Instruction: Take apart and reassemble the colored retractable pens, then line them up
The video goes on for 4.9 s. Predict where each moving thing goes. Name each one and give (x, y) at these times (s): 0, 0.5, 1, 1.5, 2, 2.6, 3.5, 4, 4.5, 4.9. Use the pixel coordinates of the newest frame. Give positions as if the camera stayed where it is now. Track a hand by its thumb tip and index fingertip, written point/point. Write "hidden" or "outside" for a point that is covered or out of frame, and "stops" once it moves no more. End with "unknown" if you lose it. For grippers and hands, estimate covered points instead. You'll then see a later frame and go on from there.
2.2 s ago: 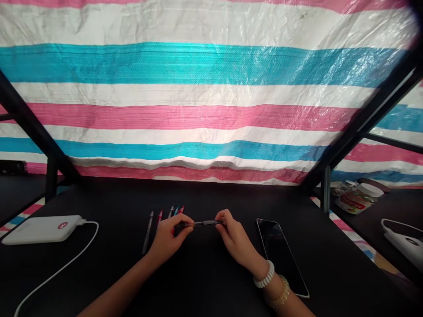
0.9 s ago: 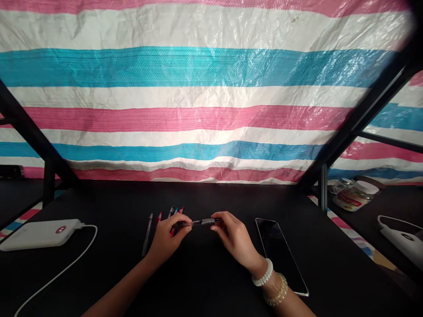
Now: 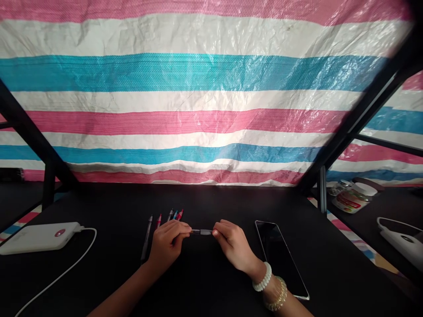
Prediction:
black pen with gray grip: (198, 232) (199, 234) (194, 230) (191, 235) (185, 239) (186, 241) (186, 243) (184, 244) (181, 241) (180, 241)
left hand: (184, 229)/(192, 234) (182, 231)/(193, 237) (184, 227)/(185, 216) (189, 222)/(182, 207) (184, 217)/(179, 206) (184, 218)/(179, 207) (184, 220)/(180, 209) (185, 220)/(182, 209) (183, 217)/(181, 204) (183, 218)/(181, 208)
right hand: (213, 228)/(220, 242) (213, 229)/(222, 244) (205, 236)/(208, 254) (199, 256)/(195, 266) (206, 230)/(203, 234) (206, 231)/(204, 234) stops

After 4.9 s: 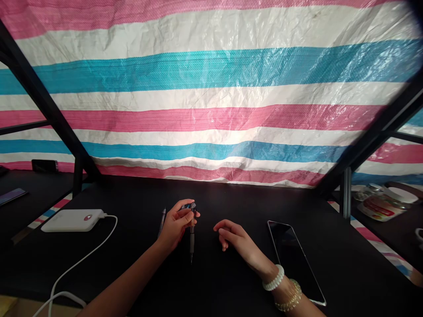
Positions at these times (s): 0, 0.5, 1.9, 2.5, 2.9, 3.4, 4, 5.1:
black pen with gray grip: (192, 234) (193, 234) (187, 226) (186, 229) (196, 236) (221, 256) stops
clear gray pen with gray grip: (162, 225) (162, 225) hidden hidden hidden (199, 276) (199, 258) (199, 257)
pink pen with blue grip: (180, 227) (180, 227) (180, 227) (166, 246) (179, 253) (204, 273) (203, 256) (204, 256)
clear pen with dark gray grip: hidden hidden hidden hidden hidden (208, 268) (208, 252) (208, 252)
blue pen with blue grip: hidden hidden (178, 228) (177, 234) (187, 242) (213, 262) (212, 252) (212, 252)
pink pen with pink grip: (183, 227) (183, 227) (183, 227) (181, 233) (191, 240) (217, 259) (218, 251) (217, 251)
left hand: (196, 212)/(194, 203) (196, 212)/(194, 202) (190, 218)/(188, 197) (189, 214)/(192, 207) (196, 219)/(200, 212) (219, 235)/(224, 226) (202, 219)/(210, 214) (205, 227)/(210, 221)
right hand: (218, 229)/(215, 231) (218, 229)/(216, 231) (219, 230)/(216, 231) (221, 228)/(218, 229) (223, 226)/(219, 227) (225, 221)/(221, 223) (225, 224)/(219, 221) (216, 227)/(212, 221)

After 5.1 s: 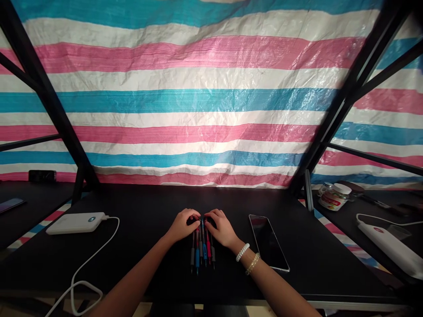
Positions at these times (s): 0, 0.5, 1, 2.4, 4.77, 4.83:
left hand: (197, 222)/(202, 217) (198, 229)/(202, 215) (187, 238)/(188, 227) (200, 219)/(202, 220) (194, 214)/(198, 214) (194, 214)/(198, 214)

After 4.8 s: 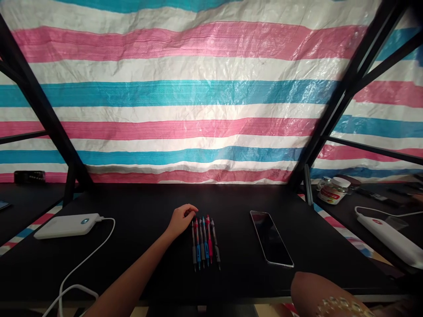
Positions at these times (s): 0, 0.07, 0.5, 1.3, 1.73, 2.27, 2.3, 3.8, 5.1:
clear gray pen with gray grip: (194, 246) (194, 246) (194, 246) (194, 246) (194, 246) (195, 247) (196, 248) (201, 219) (204, 212)
left hand: (194, 212)/(198, 212) (194, 212)/(198, 212) (194, 211)/(197, 212) (195, 213)/(198, 211) (190, 224)/(200, 216) (192, 239)/(198, 238) (193, 239)/(199, 238) (194, 216)/(194, 221) (196, 214)/(197, 215)

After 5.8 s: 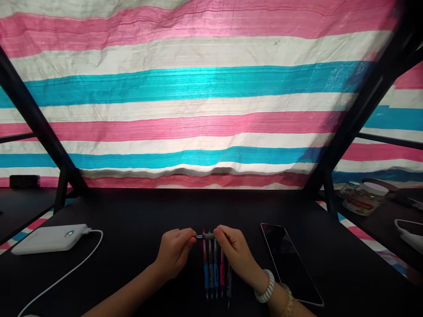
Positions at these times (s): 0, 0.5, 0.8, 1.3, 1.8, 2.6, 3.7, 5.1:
clear gray pen with gray grip: (202, 236) (199, 237) (199, 236) (199, 235) (201, 232) (204, 229) (200, 224) (201, 227)
left hand: (194, 237)/(196, 245) (192, 236)/(194, 246) (192, 236)/(192, 243) (192, 234)/(191, 244) (195, 235)/(196, 229) (192, 231)/(196, 230) (188, 228)/(195, 224) (189, 227)/(187, 225)
right hand: (215, 228)/(226, 247) (214, 232)/(225, 247) (214, 232)/(221, 245) (212, 235)/(220, 245) (217, 222)/(226, 239) (221, 217)/(229, 237) (218, 217)/(219, 231) (213, 223)/(218, 233)

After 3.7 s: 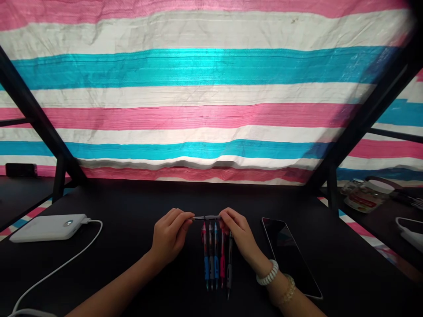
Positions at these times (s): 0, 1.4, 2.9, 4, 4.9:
clear gray pen with gray grip: (202, 217) (202, 220) (210, 212) (206, 209) (201, 215)
left hand: (190, 221)/(196, 217) (190, 220)/(189, 218) (181, 206)/(179, 207) (186, 212)/(184, 210) (192, 215)/(191, 215)
right hand: (220, 211)/(220, 224) (215, 216)/(219, 226) (218, 223)/(215, 214) (225, 209)/(227, 206) (222, 215)/(218, 216)

